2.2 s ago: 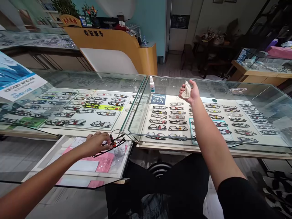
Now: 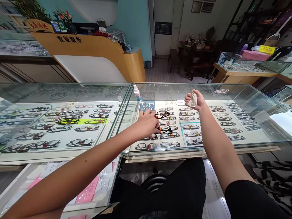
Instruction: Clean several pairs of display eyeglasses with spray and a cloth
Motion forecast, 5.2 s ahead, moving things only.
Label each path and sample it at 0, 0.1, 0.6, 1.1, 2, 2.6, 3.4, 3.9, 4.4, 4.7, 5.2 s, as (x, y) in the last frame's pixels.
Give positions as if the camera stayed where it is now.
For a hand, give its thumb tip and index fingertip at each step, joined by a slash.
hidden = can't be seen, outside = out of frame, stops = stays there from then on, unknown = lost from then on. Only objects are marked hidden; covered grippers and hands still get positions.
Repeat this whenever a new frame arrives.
thick black eyeglasses with orange tag: (165, 129) (165, 129) (156, 132) stops
black eyeglasses with orange tag: (162, 114) (162, 115) (156, 117) stops
thin black eyeglasses with yellow tag: hidden hidden hidden hidden hidden (119, 113) (108, 122) (93, 156) (97, 145) (100, 137) (161, 96)
left hand: (159, 131)/(155, 131) (158, 132)/(154, 133) (158, 148)/(156, 149) (106, 160)/(101, 164) (117, 120)/(119, 122) (119, 120)/(120, 119) (108, 128)/(111, 129) (91, 165)/(89, 168) unknown
right hand: (191, 88)/(192, 95) (191, 88)/(192, 95) (191, 89)/(192, 95) (191, 90)/(192, 95) (190, 93)/(192, 96) (189, 94)/(191, 96) (187, 91)/(188, 94) stops

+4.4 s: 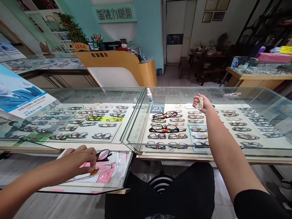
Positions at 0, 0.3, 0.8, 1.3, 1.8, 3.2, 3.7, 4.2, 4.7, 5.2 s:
cream cleaning cloth: (200, 103) (200, 102) (199, 103) (199, 102) (199, 102) (199, 101) (185, 96) (178, 97) (188, 92) (193, 92)
thin black eyeglasses with yellow tag: (116, 136) (120, 128) (170, 97) (170, 101) (168, 101) hidden (164, 102) stops
right hand: (196, 93)/(197, 96) (196, 93)/(197, 96) (195, 92)/(196, 95) (195, 92)/(195, 95) (195, 92)/(195, 95) (198, 90)/(195, 95) (184, 83)/(180, 93) (184, 83)/(180, 94) (193, 81)/(194, 88) (197, 83)/(195, 86)

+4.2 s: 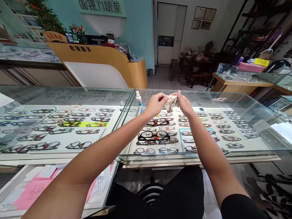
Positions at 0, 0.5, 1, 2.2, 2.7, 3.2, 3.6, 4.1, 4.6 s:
cream cleaning cloth: (170, 103) (179, 98) (184, 97) (190, 94) (185, 109) (186, 107) (185, 107) stops
left hand: (169, 97)/(168, 101) (176, 86)/(175, 88) (180, 80)/(181, 82) (183, 71)/(182, 74) (177, 92)/(177, 89) (181, 112)/(181, 113) (126, 188)/(104, 198) (108, 146)/(111, 137) (125, 123)/(129, 117)
right hand: (176, 89)/(172, 99) (184, 87)/(185, 94) (188, 89)/(186, 92) (208, 89)/(207, 92) (201, 100)/(201, 99) (194, 105)/(195, 102) (192, 100)/(189, 100) (187, 104)/(186, 104) (183, 104)/(183, 104)

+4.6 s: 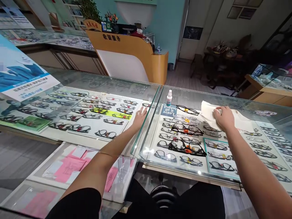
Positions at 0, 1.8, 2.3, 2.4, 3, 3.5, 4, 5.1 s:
cream cleaning cloth: (219, 117) (215, 113) (231, 116) (229, 116) (228, 116) (230, 116) (222, 116) (225, 116)
slim dark eyeglasses with red tag: (147, 105) hidden (123, 159) (120, 163) (117, 181) (199, 119) (201, 97) (195, 98)
right hand: (216, 110)/(216, 109) (237, 108)/(237, 107) (208, 120)/(211, 120) (209, 122)/(211, 122) (209, 118)/(209, 118) (205, 118)/(205, 120) (221, 110)/(220, 113) (249, 120)/(254, 121)

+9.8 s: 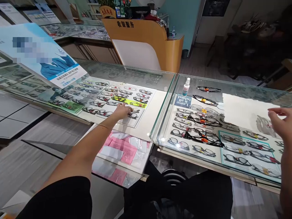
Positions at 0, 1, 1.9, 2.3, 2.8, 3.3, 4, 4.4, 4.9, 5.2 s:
small white spray bottle: (186, 86) (186, 86) (186, 86) (186, 86) (186, 86) (186, 86) (182, 81) (118, 89) (100, 100) (100, 101)
round black eyeglasses with orange tag: (131, 115) (126, 144) (164, 133) (165, 125) (162, 124) stops
dark eyeglasses with orange tag: (134, 111) (127, 137) (165, 121) (166, 117) (166, 114) (168, 112) (164, 111) stops
left hand: (128, 115)/(129, 116) (126, 147)/(121, 146) (161, 134)/(156, 135) (161, 125)/(160, 126) (164, 120)/(165, 113) (170, 115)/(169, 110) (189, 90)/(187, 78) (130, 95)/(123, 83) (111, 101)/(103, 94) (111, 103)/(104, 96)

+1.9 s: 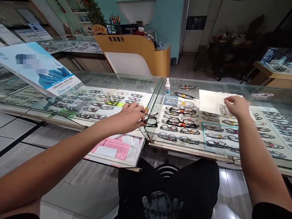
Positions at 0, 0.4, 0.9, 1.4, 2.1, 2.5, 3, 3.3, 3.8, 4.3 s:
small white spray bottle: (167, 86) (167, 86) (167, 86) (167, 86) (162, 81) (109, 91) (93, 102) stops
dark eyeglasses with orange tag: (150, 114) (152, 113) (152, 110) (153, 109) (150, 108) stops
left hand: (145, 123)/(142, 125) (147, 118)/(147, 120) (149, 113)/(149, 109) (153, 110)/(154, 106) (167, 88)/(166, 79) (119, 95)/(113, 86) (103, 103)/(96, 97) (103, 103)/(96, 99) (119, 122)/(117, 121) (132, 125)/(130, 128)
right hand: (226, 101)/(224, 102) (226, 101)/(223, 101) (225, 101)/(222, 102) (224, 101)/(221, 102) (223, 101)/(220, 102) (222, 101)/(220, 102) (221, 102)/(219, 103) (221, 102)/(220, 103) (221, 102)/(220, 103) (216, 103)/(218, 101)

